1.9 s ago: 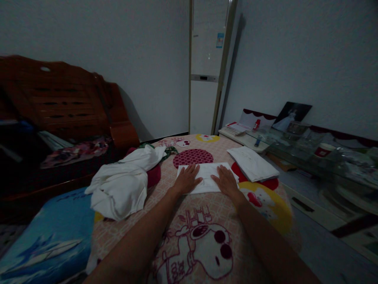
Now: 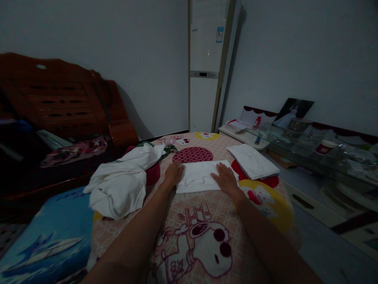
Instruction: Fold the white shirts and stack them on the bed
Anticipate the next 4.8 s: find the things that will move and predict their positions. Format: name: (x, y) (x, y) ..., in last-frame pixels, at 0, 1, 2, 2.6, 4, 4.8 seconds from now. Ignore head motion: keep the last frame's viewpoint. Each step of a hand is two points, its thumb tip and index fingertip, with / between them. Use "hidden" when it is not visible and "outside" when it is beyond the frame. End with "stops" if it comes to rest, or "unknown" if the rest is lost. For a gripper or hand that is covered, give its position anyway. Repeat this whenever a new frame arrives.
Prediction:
left hand: (182, 166)/(182, 163) (198, 184)/(202, 179) (201, 180)/(203, 177) (197, 178)/(201, 178) (201, 181)/(203, 180) (200, 180)/(204, 175)
right hand: (212, 175)/(216, 166) (210, 187)/(207, 180) (212, 180)/(209, 180) (209, 184)/(205, 181) (218, 181)/(214, 183) (225, 180)/(217, 170)

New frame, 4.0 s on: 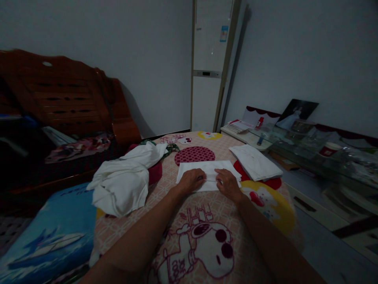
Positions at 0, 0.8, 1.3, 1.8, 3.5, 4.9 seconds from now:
left hand: (203, 180)/(205, 180) (202, 180)/(206, 175) (216, 186)/(220, 174) (221, 173)/(219, 173) (183, 171)/(180, 169) (186, 170)/(182, 158)
right hand: (219, 181)/(216, 183) (227, 180)/(220, 170) (231, 178)/(225, 176) (235, 171)/(231, 169) (231, 171)/(231, 168) (228, 167)/(224, 163)

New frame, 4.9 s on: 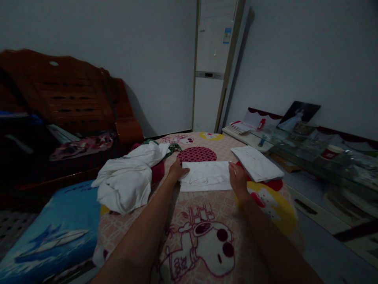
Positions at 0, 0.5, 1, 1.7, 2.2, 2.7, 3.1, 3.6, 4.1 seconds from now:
folded white shirt: (205, 176) (208, 176) (209, 175) (236, 155) (257, 157) (255, 159) (257, 161) stops
left hand: (187, 170)/(183, 158) (187, 170)/(185, 162) (184, 172)/(184, 160) (216, 142)/(219, 142) (244, 141)/(248, 139) unknown
right hand: (229, 168)/(225, 164) (231, 171)/(233, 173) (231, 170)/(231, 168) (260, 161)/(258, 157) (271, 166)/(273, 162) (261, 163)/(261, 162) (223, 174)/(222, 174) stops

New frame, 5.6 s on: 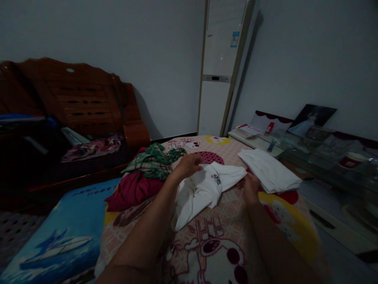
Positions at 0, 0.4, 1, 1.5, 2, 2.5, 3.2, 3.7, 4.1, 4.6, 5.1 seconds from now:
white shirt with printed logo: (204, 186) (207, 190) (202, 175) (199, 177) (200, 177) (199, 176) (199, 176) (197, 180) stops
left hand: (201, 170)/(204, 165) (208, 187)/(216, 186) unknown
right hand: (242, 171)/(240, 175) (241, 172)/(240, 176) (245, 174)/(242, 176) (214, 183)/(213, 184) (196, 197)/(199, 198) (202, 194)/(203, 199) (204, 192)/(204, 197) (216, 177)/(215, 166) (211, 179)/(213, 182) (212, 178)/(212, 179) (212, 179)/(215, 187)

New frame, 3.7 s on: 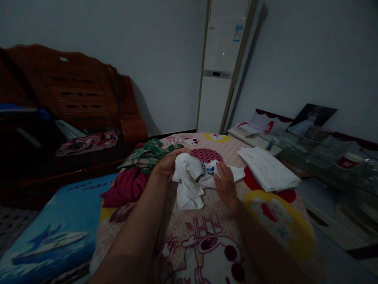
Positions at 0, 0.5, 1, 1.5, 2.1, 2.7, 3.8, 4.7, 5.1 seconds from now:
white shirt with printed logo: (197, 177) (197, 179) (197, 179) (198, 179) (199, 180) (199, 180) (199, 179) (196, 188) (198, 187)
left hand: (188, 157)/(189, 156) (188, 160)/(190, 159) (186, 157)/(187, 157) (192, 159)/(193, 157) (194, 161)/(195, 157) (196, 162)/(196, 158) (195, 160)/(195, 155) (208, 177)/(211, 172) (212, 177)/(213, 175)
right hand: (216, 174)/(215, 163) (211, 176)/(212, 180) (212, 176)/(211, 177) (211, 176)/(214, 185) (215, 173)/(218, 184) (217, 172)/(215, 181) (216, 174)/(217, 183) (216, 174)/(217, 182) (219, 176)/(220, 183)

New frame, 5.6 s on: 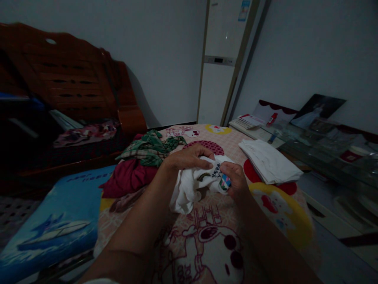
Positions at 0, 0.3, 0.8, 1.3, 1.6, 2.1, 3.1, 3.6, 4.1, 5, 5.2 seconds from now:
white shirt with printed logo: (198, 180) (198, 179) (203, 171) (209, 173) (212, 172) (206, 169) (211, 185) (211, 185) (210, 187) stops
left hand: (214, 169)/(214, 169) (215, 165)/(212, 166) (206, 142)/(202, 147) (214, 160)/(219, 143) (206, 164)/(217, 148) (204, 144)/(201, 149) (213, 162)/(221, 148) (210, 156)/(215, 153) (214, 158)/(213, 161) (212, 157)/(207, 163) (209, 154)/(209, 160)
right hand: (221, 167)/(221, 173) (220, 165)/(220, 171) (209, 172)/(206, 168) (227, 160)/(225, 160) (233, 158)/(231, 157) (225, 163)/(225, 160) (230, 160)/(228, 158) (230, 161)/(225, 162) (222, 167)/(221, 155) (222, 170)/(220, 167) (220, 175)/(215, 172)

